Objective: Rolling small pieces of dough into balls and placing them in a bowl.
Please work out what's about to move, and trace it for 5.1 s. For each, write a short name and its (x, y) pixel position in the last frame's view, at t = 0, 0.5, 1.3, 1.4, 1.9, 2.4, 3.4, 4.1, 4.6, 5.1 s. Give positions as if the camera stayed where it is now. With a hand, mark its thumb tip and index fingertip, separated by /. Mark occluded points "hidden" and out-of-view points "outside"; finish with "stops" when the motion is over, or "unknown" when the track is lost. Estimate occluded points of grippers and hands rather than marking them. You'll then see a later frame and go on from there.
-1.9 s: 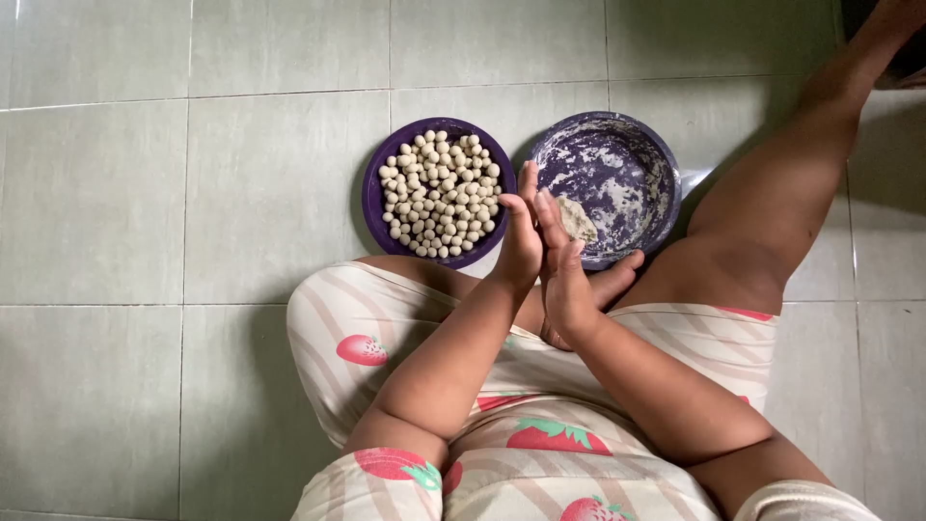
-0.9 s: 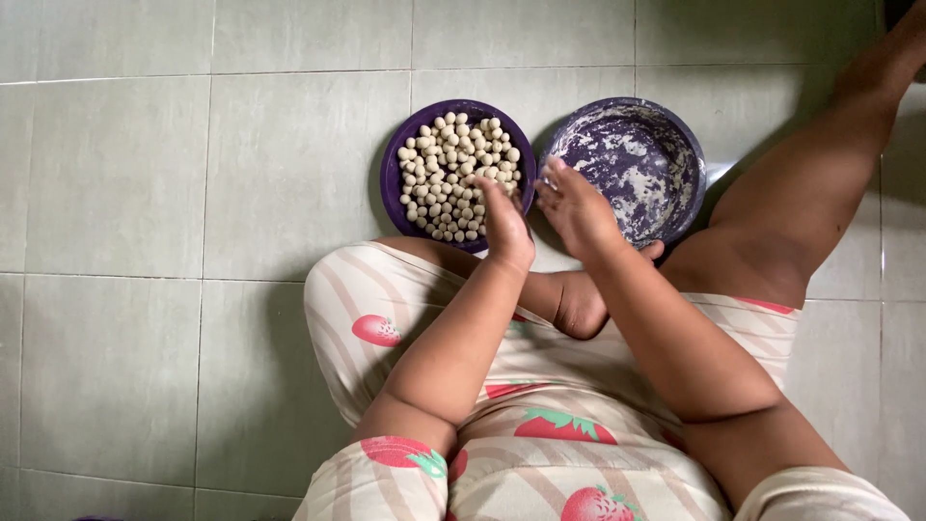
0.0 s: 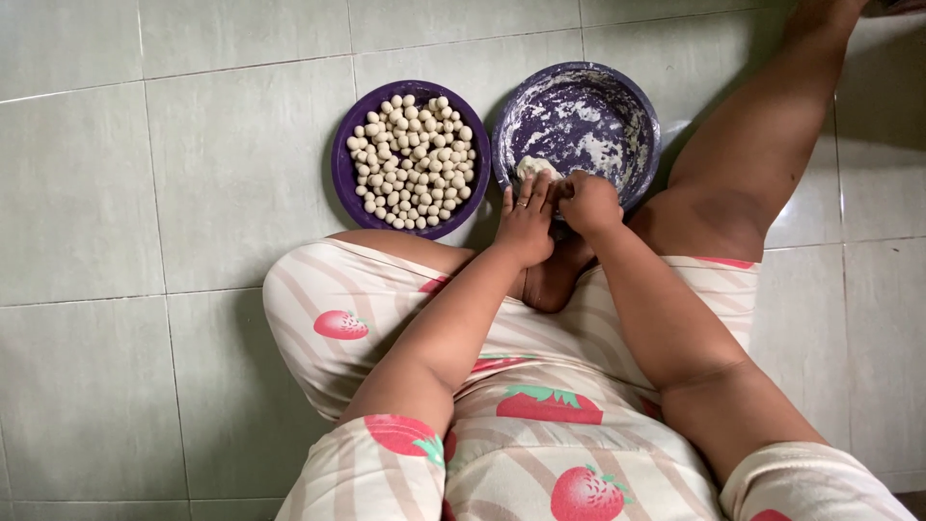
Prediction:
large lump of pale dough: (537, 171) (543, 178) (535, 175) (533, 174) (516, 168) stops
small dough piece: (586, 183) (590, 180) (520, 194) hidden hidden hidden hidden hidden hidden hidden
left hand: (548, 232)/(555, 183) (558, 231)/(557, 192) (466, 133)/(536, 112) (469, 135)/(520, 107) (466, 171)/(491, 121) (519, 162)/(523, 112) (580, 189)/(557, 142) (526, 160)/(519, 123) (525, 172)/(528, 129) (500, 172)/(515, 120)
right hand: (563, 197)/(570, 183) (594, 178)/(596, 172) (551, 140)/(546, 104) (525, 136)/(520, 96) (518, 178)/(499, 122) (559, 182)/(548, 144) (596, 132)/(588, 90) (567, 164)/(547, 117) (583, 155)/(570, 113) (554, 162)/(537, 115)

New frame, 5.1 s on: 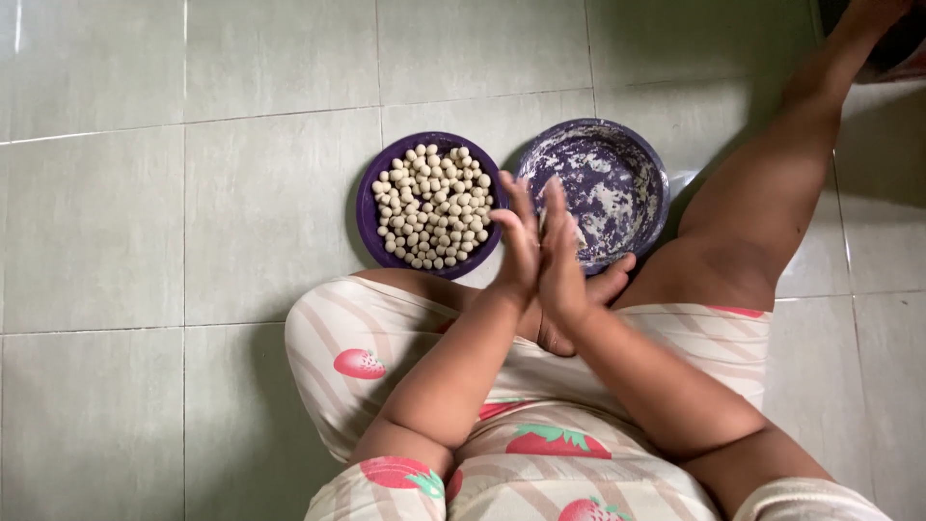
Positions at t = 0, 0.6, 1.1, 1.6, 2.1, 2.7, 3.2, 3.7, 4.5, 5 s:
large lump of pale dough: (577, 236) (577, 236) (577, 236) (577, 236) (577, 236) (577, 236) (562, 220) (562, 218) (560, 227) (565, 230)
small dough piece: hidden hidden hidden hidden hidden hidden hidden hidden (587, 222) (526, 238)
left hand: (519, 219)/(533, 172) (520, 215)/(536, 173) (517, 214)/(523, 166) (534, 224)/(546, 186) (495, 224)/(512, 192) (480, 218)/(460, 208) (558, 267)/(564, 219) (553, 275)/(562, 232) (555, 261)/(559, 228) (490, 187)/(546, 172)
right hand: (571, 211)/(554, 168) (594, 192)/(580, 153) (595, 197)/(574, 159) (611, 190)/(590, 149) (570, 216)/(549, 179) (541, 184)/(518, 194) (574, 249)/(578, 222) (578, 231)/(582, 221) (585, 219)/(580, 219) (540, 231)/(544, 228)

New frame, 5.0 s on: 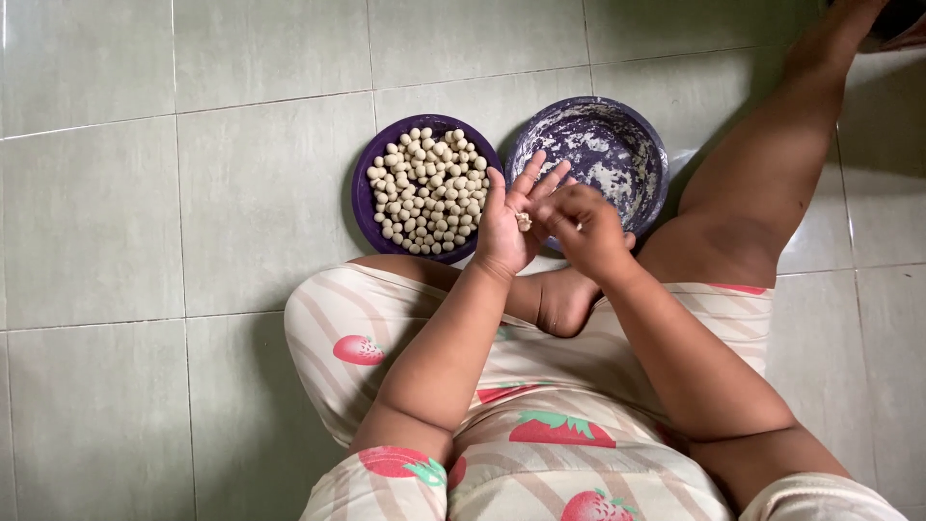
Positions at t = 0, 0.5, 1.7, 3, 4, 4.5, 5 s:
left hand: (486, 169)/(542, 152) (515, 173)/(547, 147) (522, 195)/(532, 150) (503, 201)/(519, 157) (509, 206)/(526, 166) (505, 209)/(519, 172) (495, 210)/(508, 176)
right hand: (537, 212)/(541, 210) (547, 183)/(537, 145) (571, 201)/(551, 165) (561, 193)/(538, 156) (585, 170)/(566, 132) (585, 171)/(571, 137) (578, 173)/(567, 142)

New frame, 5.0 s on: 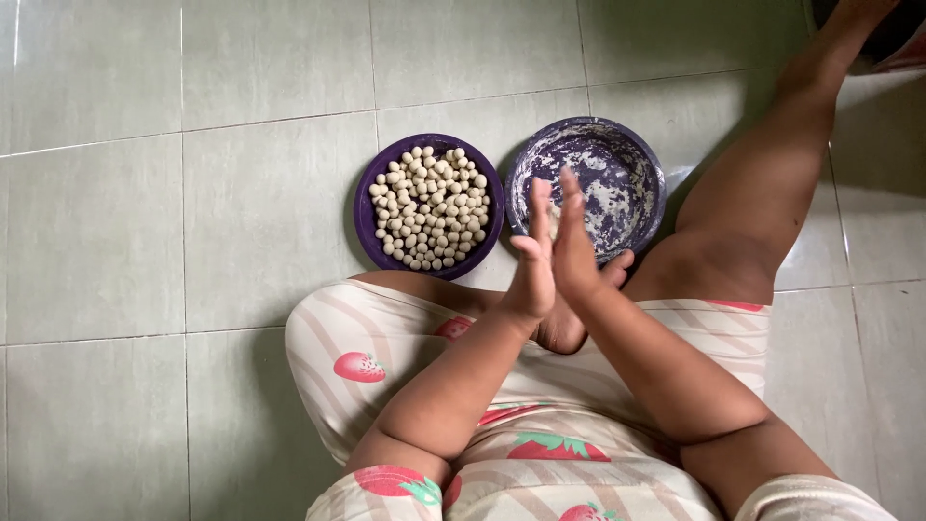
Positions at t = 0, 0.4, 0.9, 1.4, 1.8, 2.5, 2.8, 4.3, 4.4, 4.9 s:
small dough piece: hidden hidden hidden hidden hidden hidden hidden (566, 253) (562, 252) (544, 242)
left hand: (497, 230)/(509, 196) (496, 234)/(505, 203) (478, 234)/(486, 206) (471, 226)/(478, 201) (436, 213)/(438, 207) (551, 258)/(552, 215) (545, 267)/(552, 217) (575, 253)/(580, 243) (575, 254)/(579, 244) (552, 251)/(557, 220)
right hand: (579, 196)/(568, 164) (586, 194)/(574, 164) (580, 207)/(555, 175) (567, 211)/(538, 195) (534, 191)/(507, 206) (576, 239)/(575, 224) (569, 235)/(577, 217) (594, 256)/(597, 249) (620, 263)/(619, 253) (577, 228)/(576, 219)

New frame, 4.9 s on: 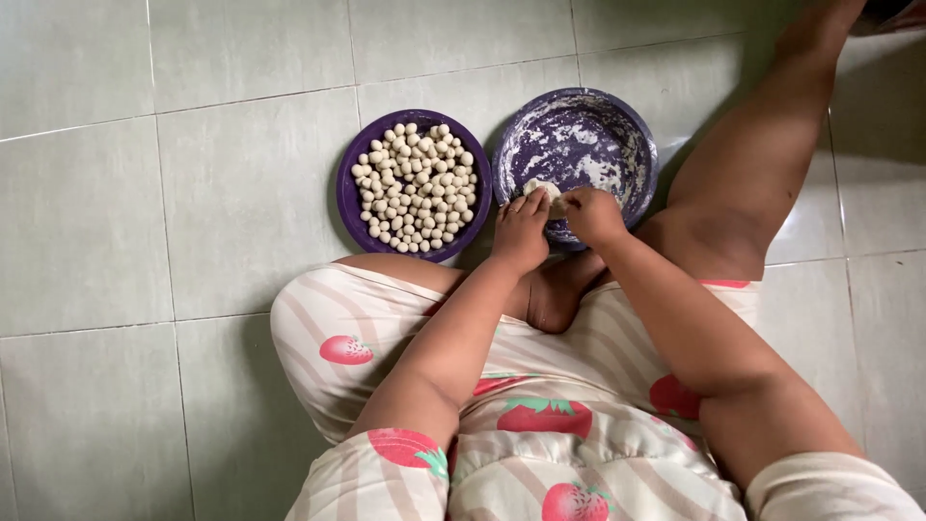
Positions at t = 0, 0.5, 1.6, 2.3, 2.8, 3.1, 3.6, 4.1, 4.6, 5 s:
small dough piece: (531, 222) (510, 211) hidden hidden hidden hidden hidden hidden (533, 240) hidden
left hand: (540, 231)/(545, 199) (473, 162)/(525, 149) (473, 177)/(514, 150) (503, 197)/(528, 166) (508, 198)/(520, 164) (521, 198)/(525, 164) (481, 215)/(497, 163) (466, 213)/(483, 173) (463, 212)/(481, 182) (443, 206)/(471, 190)
right hand: (566, 207)/(565, 197) (520, 210)/(520, 202) (528, 201)/(511, 159) (571, 165)/(556, 121) (556, 176)/(545, 132) (576, 172)/(555, 128) (568, 168)/(558, 125) (578, 166)/(559, 130) (565, 178)/(545, 150) (546, 178)/(501, 189)

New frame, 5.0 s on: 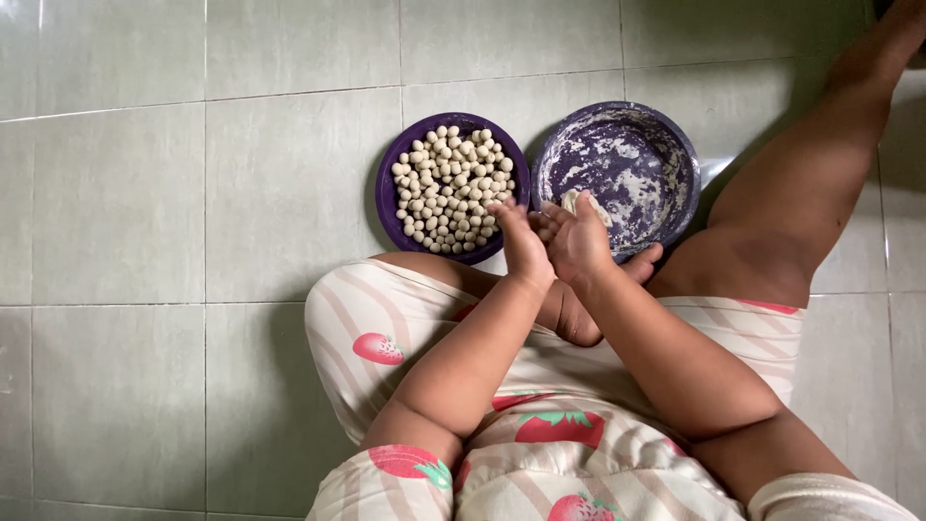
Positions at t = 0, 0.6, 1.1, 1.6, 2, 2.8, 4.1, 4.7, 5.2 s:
small dough piece: hidden (623, 211) (613, 221) (604, 230) (607, 226) (612, 219) hidden hidden hidden
left hand: (487, 208)/(513, 195) (579, 225)/(560, 192) (578, 253)/(585, 209) (579, 255)/(577, 212) (579, 257)/(576, 215) (567, 194)/(575, 182) (557, 185)/(562, 164) (547, 200)/(563, 158) (520, 204)/(546, 152)
right hand: (591, 189)/(542, 196) (610, 218)/(615, 201) (604, 230)/(604, 214) (608, 231)/(605, 230) (592, 242)/(603, 225) (611, 213)/(614, 211) (602, 179)/(611, 131) (628, 186)/(611, 144) (624, 194)/(603, 156)

